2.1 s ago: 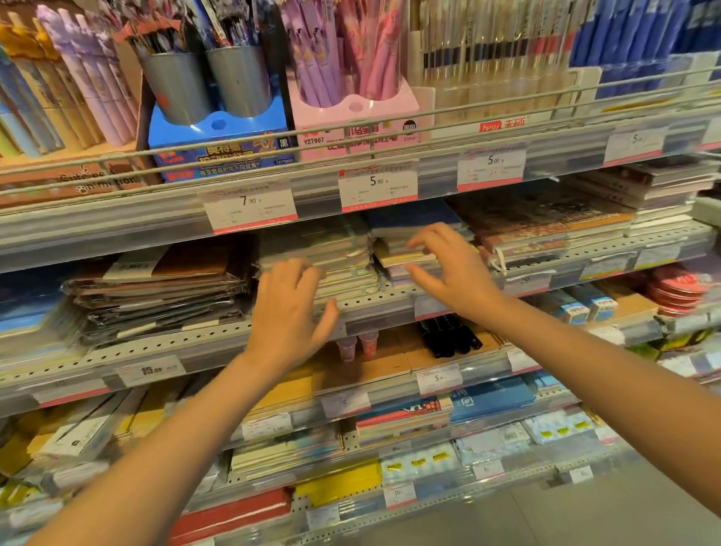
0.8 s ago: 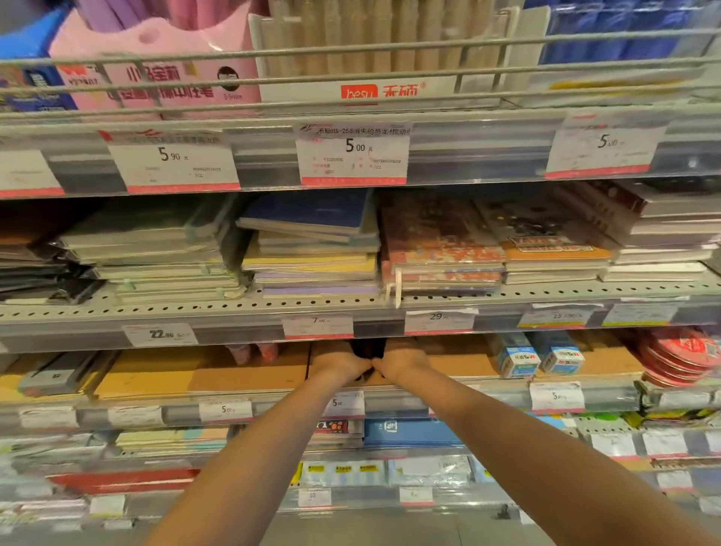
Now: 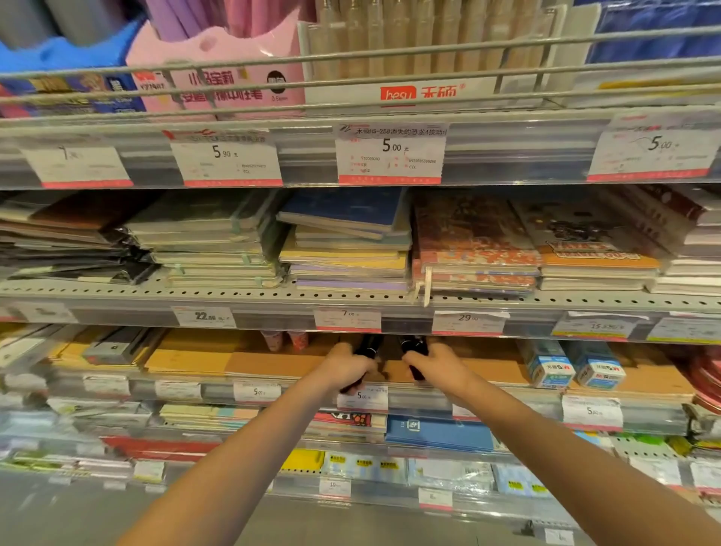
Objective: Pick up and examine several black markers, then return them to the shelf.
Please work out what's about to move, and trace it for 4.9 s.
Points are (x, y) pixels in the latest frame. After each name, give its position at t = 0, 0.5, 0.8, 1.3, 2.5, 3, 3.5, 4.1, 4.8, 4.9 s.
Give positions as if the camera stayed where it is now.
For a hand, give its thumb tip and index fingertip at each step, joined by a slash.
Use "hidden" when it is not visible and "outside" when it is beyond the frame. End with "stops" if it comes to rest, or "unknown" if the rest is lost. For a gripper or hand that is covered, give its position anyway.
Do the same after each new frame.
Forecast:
bunch of black markers: (363, 358) (262, 384) (122, 431) outside outside hidden hidden hidden hidden hidden
bunch of black markers: (415, 353) (346, 359) (221, 381) outside outside hidden hidden hidden hidden hidden
left hand: (373, 371)/(370, 365) (270, 416)/(265, 396) (134, 465)/(130, 438) outside outside outside outside outside outside outside
right hand: (403, 356)/(407, 369) (339, 378)/(335, 360) (222, 410)/(215, 396) outside outside outside outside outside outside outside

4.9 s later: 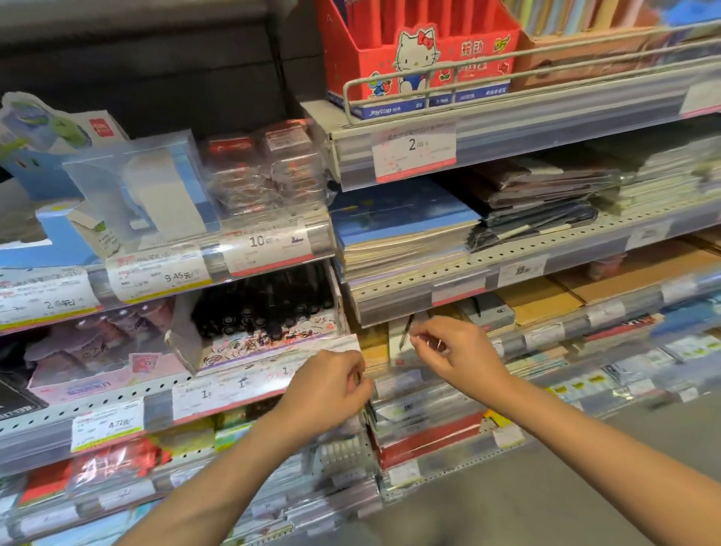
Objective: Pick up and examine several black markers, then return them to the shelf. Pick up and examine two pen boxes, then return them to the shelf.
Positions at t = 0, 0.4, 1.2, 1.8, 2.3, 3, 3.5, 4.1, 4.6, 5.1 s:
white pen box: (404, 337) (404, 337) (419, 332) (423, 348) (410, 388) outside outside outside outside outside
grey pen box: (488, 312) (488, 312) (488, 307) (490, 319) (465, 346) outside outside outside outside outside
left hand: (372, 374)/(364, 375) (428, 355)/(416, 355) (446, 334)/(413, 347) (423, 348)/(426, 345) (417, 404)/(407, 383) outside outside outside outside outside
right hand: (413, 338)/(409, 340) (486, 330)/(481, 321) (478, 317)/(508, 324) (493, 314)/(493, 312) (474, 357)/(460, 350) outside/(261, 541) outside outside outside outside

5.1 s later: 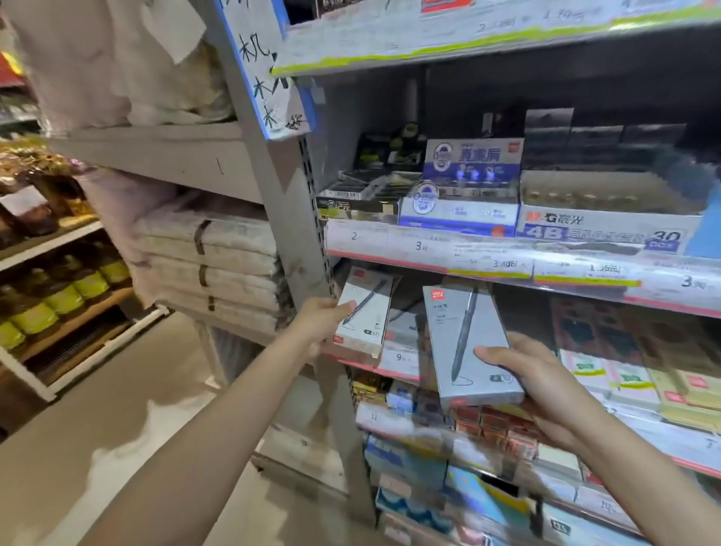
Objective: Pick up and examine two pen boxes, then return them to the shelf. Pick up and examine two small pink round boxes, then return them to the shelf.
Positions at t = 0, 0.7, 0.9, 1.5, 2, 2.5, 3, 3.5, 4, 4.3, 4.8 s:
white pen box: (364, 308) (373, 297) (370, 294) (366, 279) (368, 280) (369, 281) (372, 274) (396, 292) hidden hidden hidden
grey pen box: (469, 342) (466, 317) (453, 308) (400, 305) (407, 300) (406, 310) (410, 304) (436, 300) hidden hidden hidden
left hand: (355, 305)/(353, 312) (365, 334)/(363, 305) (348, 317)/(353, 302) (405, 323)/(392, 308) (396, 319)/(391, 305) (394, 321)/(396, 305) (401, 316)/(402, 288) (541, 362)/(525, 352) outside unknown
right hand: (470, 355)/(463, 341) (469, 320)/(465, 314) (447, 298)/(459, 277) (413, 299)/(410, 304) (396, 317)/(413, 313) (397, 320)/(414, 282) (413, 312)/(423, 282) (581, 379)/(586, 361) outside unknown

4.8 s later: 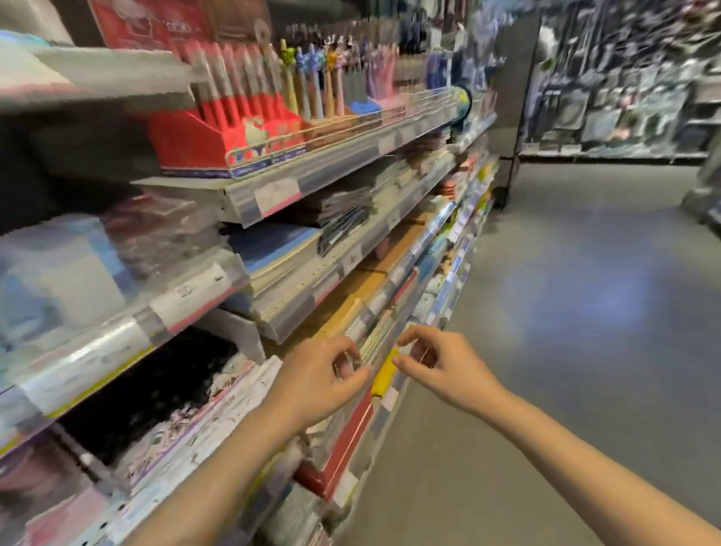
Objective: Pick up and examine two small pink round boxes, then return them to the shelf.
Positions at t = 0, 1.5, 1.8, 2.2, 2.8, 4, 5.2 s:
small lilac-pink round box: hidden hidden hidden (391, 246) (405, 293) outside outside
small pink round box: hidden (392, 244) (392, 242) (393, 240) (400, 278) (148, 444) (99, 458)
left hand: (372, 363)/(361, 362) (389, 250)/(374, 255) (384, 249)/(375, 246) (391, 251)/(381, 249) (401, 304)/(397, 296) outside outside
right hand: (391, 357)/(398, 348) (396, 240)/(389, 238) (388, 242)/(392, 254) (394, 244)/(398, 247) (405, 290)/(395, 278) (147, 485)/(128, 444) (93, 489)/(80, 452)

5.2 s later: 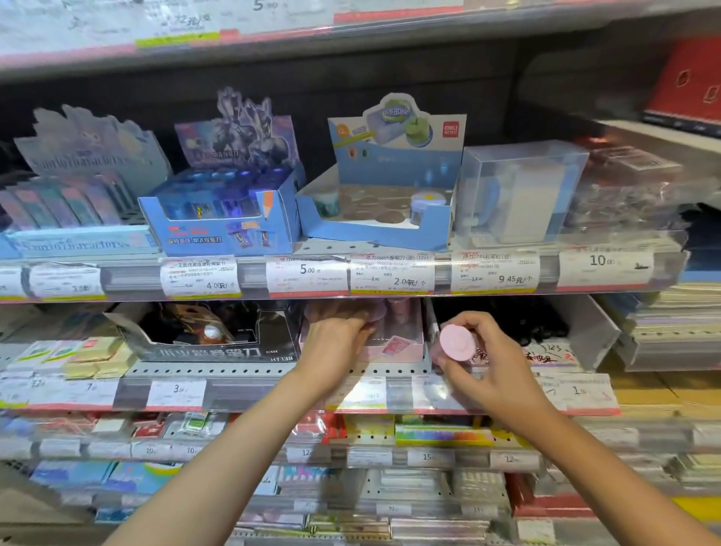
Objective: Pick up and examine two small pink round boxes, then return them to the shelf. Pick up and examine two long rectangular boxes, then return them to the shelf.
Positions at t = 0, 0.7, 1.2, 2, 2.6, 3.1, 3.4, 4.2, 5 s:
small pink round box: (454, 343) (412, 312) (406, 318) (405, 315) hidden hidden hidden hidden hidden
left hand: (372, 328)/(362, 328) (378, 331)/(369, 320) (379, 332)/(374, 313) (424, 367)/(418, 356) outside outside outside outside outside
right hand: (435, 356)/(448, 330) (407, 319)/(414, 304) (405, 331)/(402, 314) (478, 356)/(484, 328) outside outside outside outside outside

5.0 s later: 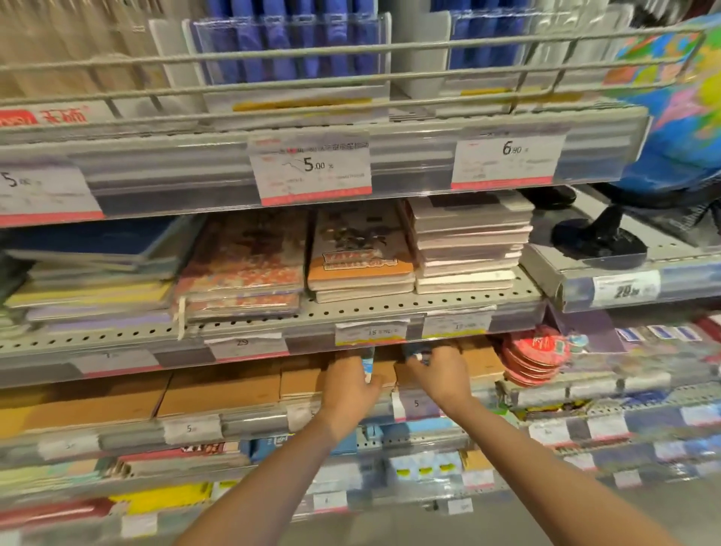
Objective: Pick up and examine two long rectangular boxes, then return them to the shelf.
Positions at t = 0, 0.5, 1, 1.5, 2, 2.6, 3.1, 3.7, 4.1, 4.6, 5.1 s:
long teal and white box: (364, 362) (278, 385) outside outside hidden hidden hidden outside outside outside outside
long teal and white box: (418, 355) (353, 362) (89, 437) outside outside outside hidden outside outside outside outside
left hand: (377, 371)/(365, 378) (298, 407)/(269, 366) outside unknown
right hand: (409, 358)/(420, 378) (350, 372)/(358, 362) (98, 488)/(109, 423) outside outside outside unknown

